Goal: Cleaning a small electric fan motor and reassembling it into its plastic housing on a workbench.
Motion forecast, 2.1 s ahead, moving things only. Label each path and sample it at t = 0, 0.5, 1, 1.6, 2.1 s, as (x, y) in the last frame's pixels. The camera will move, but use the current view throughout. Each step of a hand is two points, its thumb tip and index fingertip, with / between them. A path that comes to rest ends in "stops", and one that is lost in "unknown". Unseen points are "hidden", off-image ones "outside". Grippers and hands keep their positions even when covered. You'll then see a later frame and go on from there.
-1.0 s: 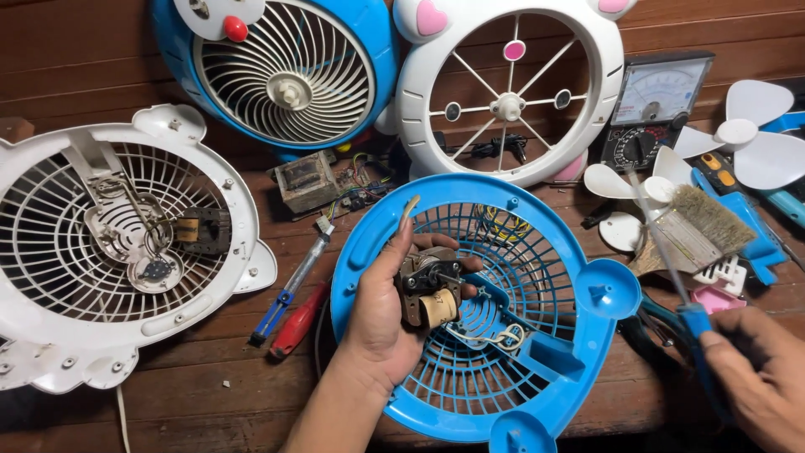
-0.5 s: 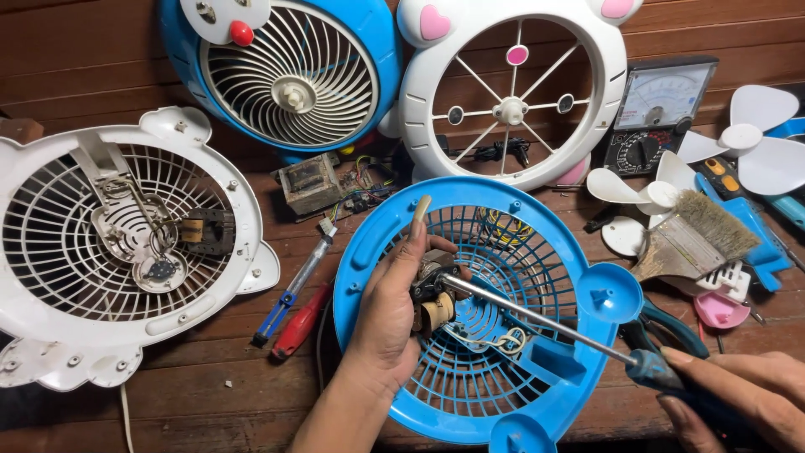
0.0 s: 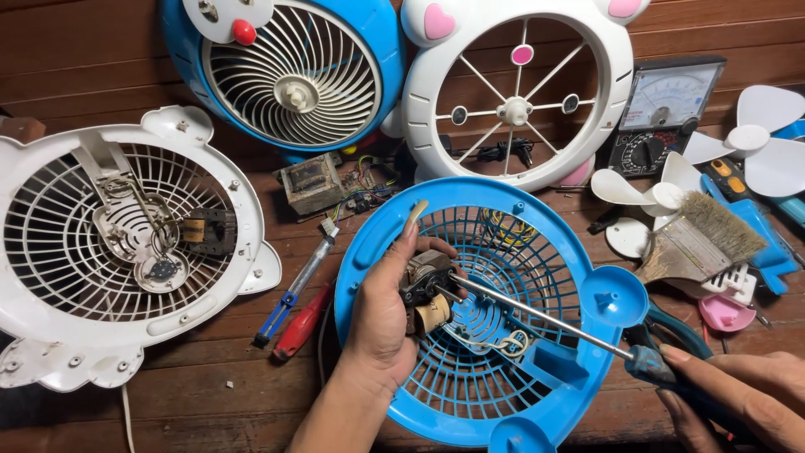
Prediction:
long blue-handled screwdriver: (623, 355) (625, 353) (616, 369) stops
left hand: (413, 222)/(451, 252) (423, 229)/(455, 254) (443, 258)/(464, 269) (449, 265)/(465, 269) (410, 229)/(450, 254)
right hand: (669, 396)/(673, 342) (674, 387)/(674, 340) (676, 418)/(657, 362) (656, 408)/(650, 366) (683, 436)/(674, 376)

